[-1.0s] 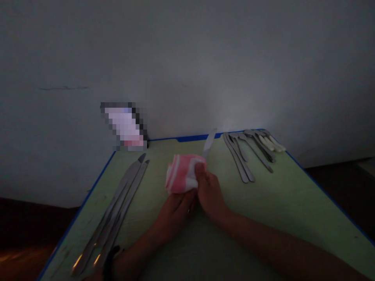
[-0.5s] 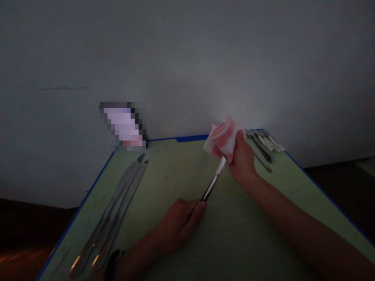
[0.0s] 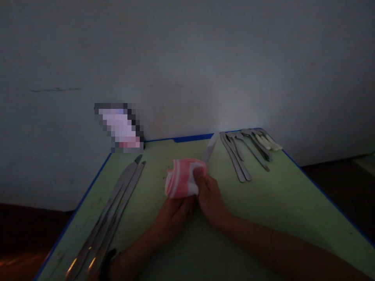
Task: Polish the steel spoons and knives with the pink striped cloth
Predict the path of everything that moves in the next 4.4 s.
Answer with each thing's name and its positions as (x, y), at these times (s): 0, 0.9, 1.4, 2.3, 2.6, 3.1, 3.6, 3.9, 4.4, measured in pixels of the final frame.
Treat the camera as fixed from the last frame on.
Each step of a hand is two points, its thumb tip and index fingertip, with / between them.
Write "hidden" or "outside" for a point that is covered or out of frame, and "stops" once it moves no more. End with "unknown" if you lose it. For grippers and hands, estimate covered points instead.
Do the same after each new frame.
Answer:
pink and white striped cloth: (185, 178) (186, 174) (218, 143) (222, 146) (209, 154) (218, 150) (189, 179) (209, 155) (203, 157)
steel table knife: (201, 173) (202, 172) (211, 178) (212, 180) (208, 181) (213, 183) (204, 177) (210, 181) (207, 183)
left hand: (194, 195)/(191, 211) (196, 191)/(194, 208) (204, 206)/(196, 224) (200, 204)/(198, 207) (200, 202)/(196, 206) (203, 209)/(199, 213) (196, 206)/(195, 211) (202, 207)/(198, 211) (201, 205)/(198, 210)
right hand: (198, 169)/(194, 187) (199, 167)/(193, 185) (233, 135)/(221, 145) (233, 138)/(223, 142) (221, 149)/(209, 161) (231, 140)/(220, 145) (203, 167)/(194, 176) (221, 144)/(212, 151) (215, 150)/(206, 163)

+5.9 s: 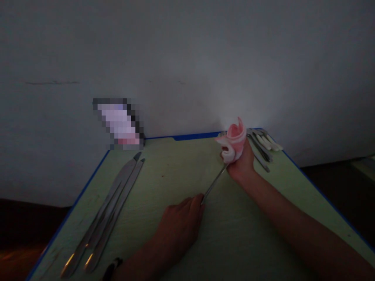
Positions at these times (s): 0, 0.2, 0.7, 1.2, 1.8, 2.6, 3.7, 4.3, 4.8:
pink and white striped cloth: (233, 142) (224, 145) (191, 176) (193, 166) (239, 205) (277, 185) (247, 175) (243, 160) (257, 172)
steel table knife: (216, 180) (213, 181) (205, 175) (201, 171) (211, 183) (218, 183) (206, 152) (194, 144) (216, 155)
left hand: (201, 207)/(203, 202) (201, 207)/(202, 204) (197, 201)/(197, 210) (196, 193)/(191, 218) (186, 186)/(190, 193) (184, 185)/(180, 205) (169, 142)/(167, 146) (171, 139)/(171, 143) (186, 158)/(189, 162)
right hand: (240, 132)/(233, 137) (240, 137)/(224, 140) (211, 161)/(198, 167) (213, 154)/(205, 172) (217, 188)/(231, 190) (253, 173)/(257, 181) (233, 154)/(237, 168) (236, 148)/(227, 155) (247, 155)/(243, 164)

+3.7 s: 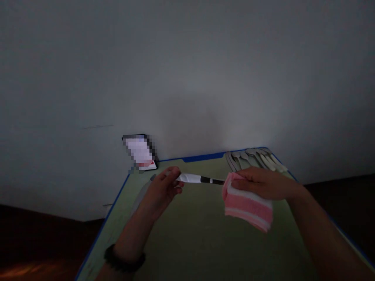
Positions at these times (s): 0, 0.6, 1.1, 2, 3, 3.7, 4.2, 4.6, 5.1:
pink and white striped cloth: (247, 204) (241, 187) (253, 199) (249, 204) (209, 198) (214, 209) (217, 200) (227, 200) (215, 209)
steel table knife: (211, 181) (201, 173) (219, 185) (213, 183) (203, 172) (171, 162) (202, 177) (204, 179) (206, 184)
left hand: (180, 172)/(178, 175) (182, 169)/(181, 171) (195, 189)/(197, 192) (184, 180)/(184, 184) (190, 161)/(191, 164) (149, 145)/(150, 147) (201, 175)/(201, 178) (197, 177)/(193, 179) (207, 180)/(204, 184)
right hand: (233, 185)/(239, 195) (236, 178)/(230, 183) (245, 186)/(243, 192) (232, 189)/(241, 195) (210, 180)/(210, 187) (211, 194)/(217, 198) (213, 185)/(218, 192) (219, 186)/(220, 192) (212, 191)/(216, 197)

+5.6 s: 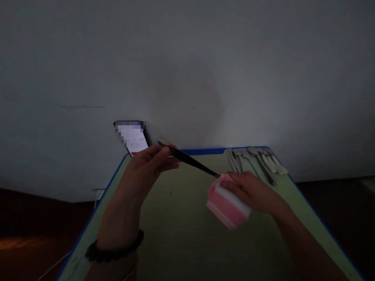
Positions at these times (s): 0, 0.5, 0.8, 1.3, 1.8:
pink and white striped cloth: (228, 204) (213, 217) (211, 211) (219, 213) (187, 197)
steel table knife: (185, 158) (166, 163) (196, 161) (238, 171) (230, 177)
left hand: (170, 150)/(175, 150) (143, 140)/(143, 138) (190, 147)/(192, 147) (230, 190)/(226, 178) (218, 180)/(211, 164)
right hand: (223, 185)/(225, 192) (209, 203)/(211, 204) (225, 203)/(214, 177) (239, 175)/(242, 181) (233, 176)/(236, 176)

